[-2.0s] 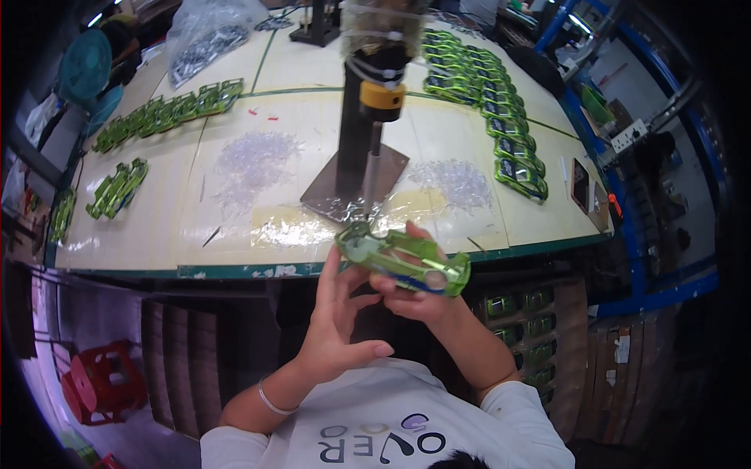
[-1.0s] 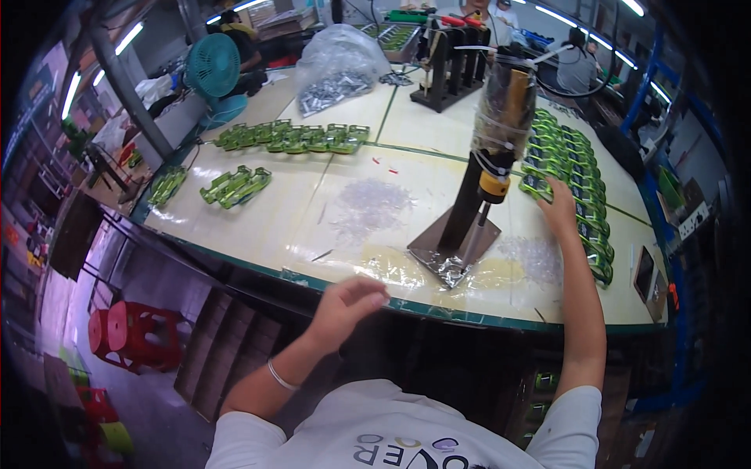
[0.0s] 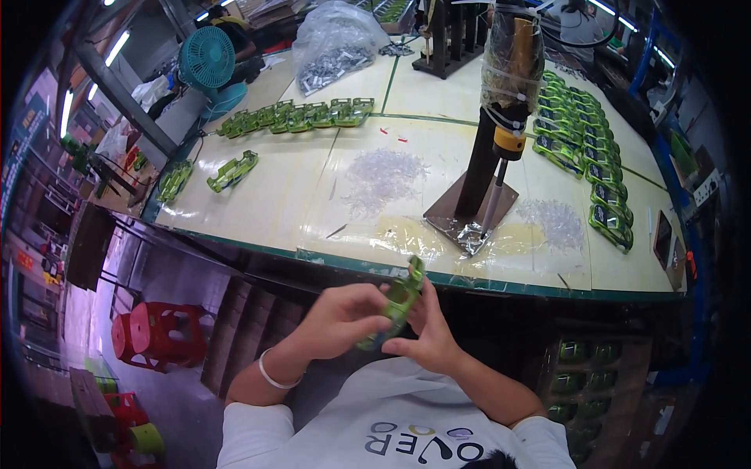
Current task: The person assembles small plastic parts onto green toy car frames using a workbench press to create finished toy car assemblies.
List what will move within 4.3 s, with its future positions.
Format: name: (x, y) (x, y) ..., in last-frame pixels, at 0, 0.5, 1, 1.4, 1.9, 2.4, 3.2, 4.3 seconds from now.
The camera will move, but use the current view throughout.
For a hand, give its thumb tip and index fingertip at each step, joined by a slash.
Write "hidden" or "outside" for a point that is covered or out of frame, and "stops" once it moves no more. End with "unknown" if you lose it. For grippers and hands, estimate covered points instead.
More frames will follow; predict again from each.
green toy car body: (395, 305) (440, 328) (439, 338) (446, 328) (456, 312) (458, 316) (448, 307) (433, 328)
left hand: (388, 322)/(390, 314) (338, 201)/(341, 200) (334, 200)/(333, 199) (373, 262)/(380, 252) (423, 315)/(433, 296) (432, 326)/(440, 305) (418, 299)/(416, 272) (407, 306)/(425, 307)
right hand: (384, 343)/(408, 272) (434, 344)/(433, 304) (438, 350)/(429, 314) (439, 344)/(434, 301) (437, 345)/(468, 282) (438, 347)/(467, 286) (437, 337)/(463, 283) (528, 238)/(531, 239)

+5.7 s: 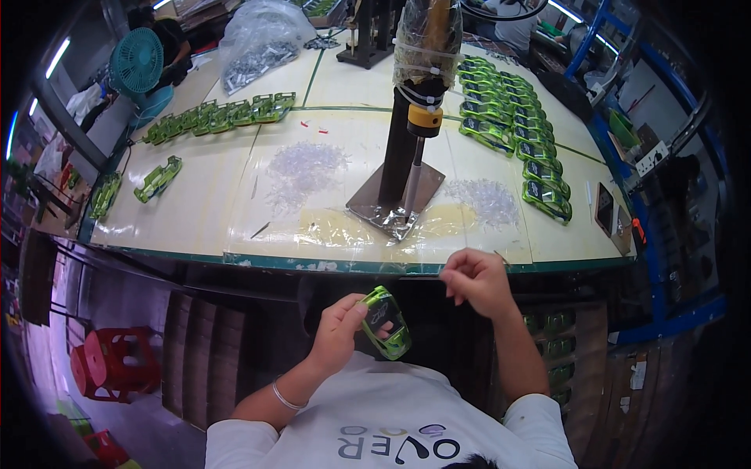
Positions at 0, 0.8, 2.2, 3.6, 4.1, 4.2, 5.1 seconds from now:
green toy car body: (385, 322) (395, 317) (382, 298) (426, 265) (428, 269) stops
left hand: (365, 304)/(381, 304) (382, 308)/(395, 304) (379, 303)/(387, 282) (419, 283)/(404, 215) (419, 282)/(404, 217) (420, 278)/(406, 217) (418, 269)/(411, 216)
right hand: (444, 275)/(445, 274) (420, 293)/(418, 293) (371, 330)/(382, 287) (448, 233)/(407, 228) (456, 236)/(403, 232) (461, 236)/(408, 232) (462, 232)/(405, 232)

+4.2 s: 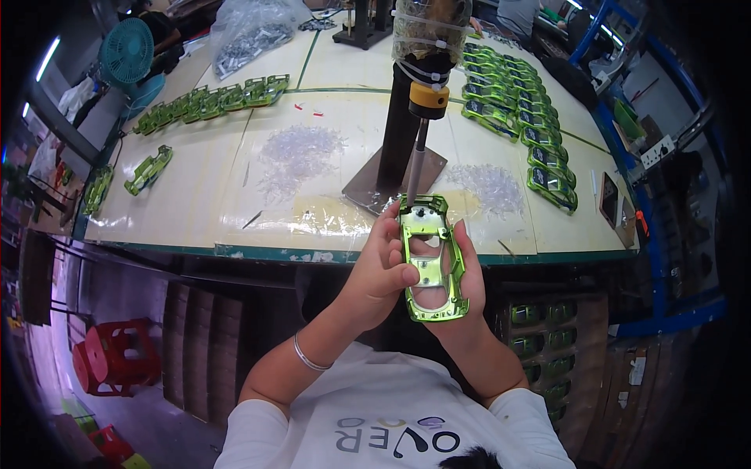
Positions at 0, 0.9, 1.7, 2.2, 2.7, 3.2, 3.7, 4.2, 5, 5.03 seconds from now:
green toy car body: (432, 258) (437, 259) (435, 248) (444, 236) (444, 235) (438, 235) (470, 243) (488, 133) (493, 122) (493, 122)
left hand: (420, 273)/(406, 204) (419, 263)/(411, 203) (418, 279)/(384, 213) unknown
right hand: (464, 226)/(407, 220) (465, 222)/(404, 221) (455, 212)/(409, 214) (456, 202)/(410, 212) (457, 204)/(414, 217) (458, 207)/(414, 221) (492, 222)/(449, 227) (487, 153)/(481, 129) (490, 111)/(486, 93) (492, 112)/(488, 93)

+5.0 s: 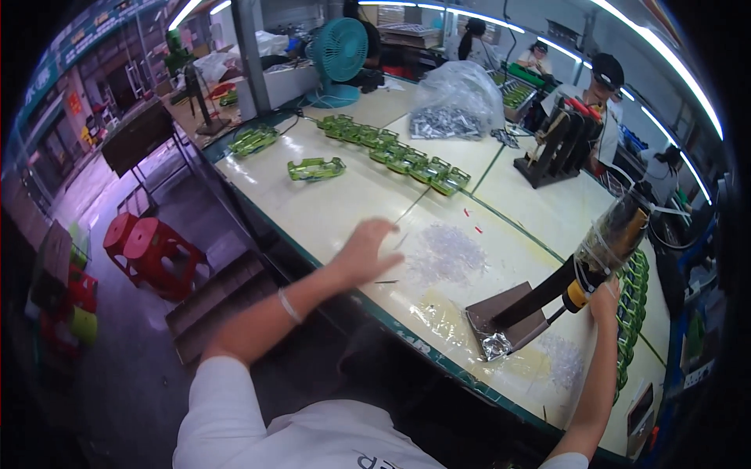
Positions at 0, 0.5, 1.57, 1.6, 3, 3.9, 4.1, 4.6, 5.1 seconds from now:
green toy car body: (317, 169) (329, 181) (414, 410) (411, 408) (406, 414) (444, 404) (443, 405) (448, 402) (457, 402)
left hand: (394, 256)/(392, 234) (323, 198)/(323, 193) (424, 253)/(420, 252) (422, 250)/(418, 250) (396, 236)/(400, 227) (409, 407)/(428, 395) (408, 407)/(427, 395) (411, 406)/(436, 393) (424, 410)/(448, 388)
right hand: (596, 292)/(601, 274) (552, 410)/(560, 395) (445, 399)/(422, 380) (442, 397)/(419, 379) (401, 423)/(407, 388) (410, 420)/(450, 387) (410, 421)/(449, 388) (414, 417)/(454, 386) (422, 412)/(461, 387)

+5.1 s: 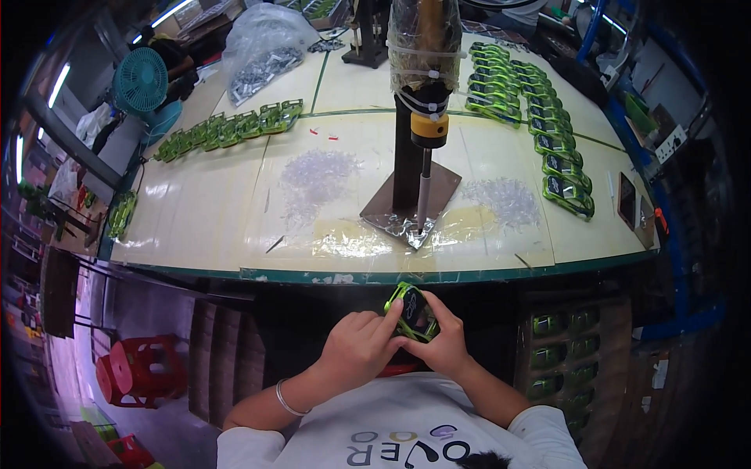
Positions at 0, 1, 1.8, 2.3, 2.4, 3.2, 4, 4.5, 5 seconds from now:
green toy car body: (413, 313) (412, 305) (421, 304) (419, 310) (419, 311) (421, 311) (417, 313) (403, 327) (399, 327)
left hand: (396, 336)/(398, 303) (381, 299)/(409, 291) (394, 303)/(402, 282) (388, 320)/(396, 304) (387, 320)/(395, 304) (388, 321)/(397, 301) (395, 315)/(410, 307) (363, 295)/(387, 297) (362, 297)/(384, 302)
right hand: (399, 337)/(416, 292) (406, 329)/(424, 278) (411, 332)/(429, 278) (412, 339)/(427, 282) (411, 341)/(426, 284) (415, 339)/(429, 288) (415, 335)/(429, 287) (522, 233)/(524, 229) (521, 228)/(527, 230)

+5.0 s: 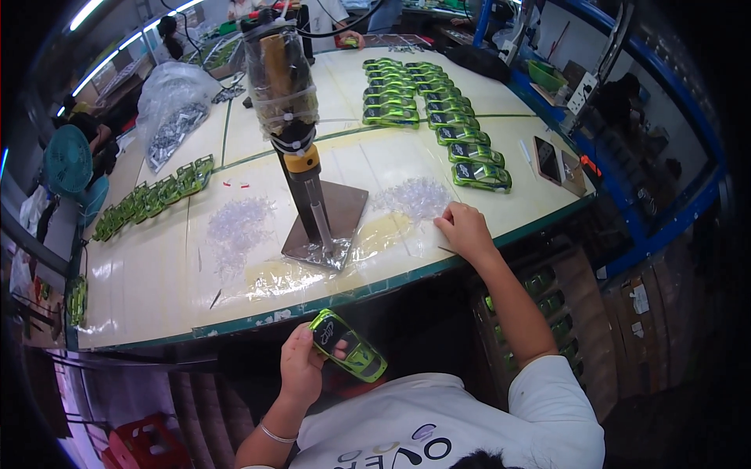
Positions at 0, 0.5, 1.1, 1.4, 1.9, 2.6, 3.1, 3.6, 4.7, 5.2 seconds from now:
green toy car body: (347, 346) (348, 348) (344, 347) (343, 346) (346, 345) (351, 337) (362, 339) (365, 343) (352, 327) (363, 358)
left hand: (304, 328)/(326, 327) (308, 328)/(329, 328) (308, 328)/(329, 329) (307, 328)/(328, 327) (308, 327)/(330, 325) (326, 332)/(345, 324) (348, 345)/(357, 331) (356, 351)/(361, 336) (334, 338)/(345, 316) (350, 385)/(340, 312)
right hand: (441, 220)/(448, 221) (444, 218)/(448, 218) (445, 214)/(446, 217) (450, 212)/(450, 208) (457, 210)/(454, 209) (413, 297)/(406, 290) (379, 322)/(371, 313) (384, 326)/(377, 316) (353, 358)/(339, 329) (368, 387)/(351, 342)

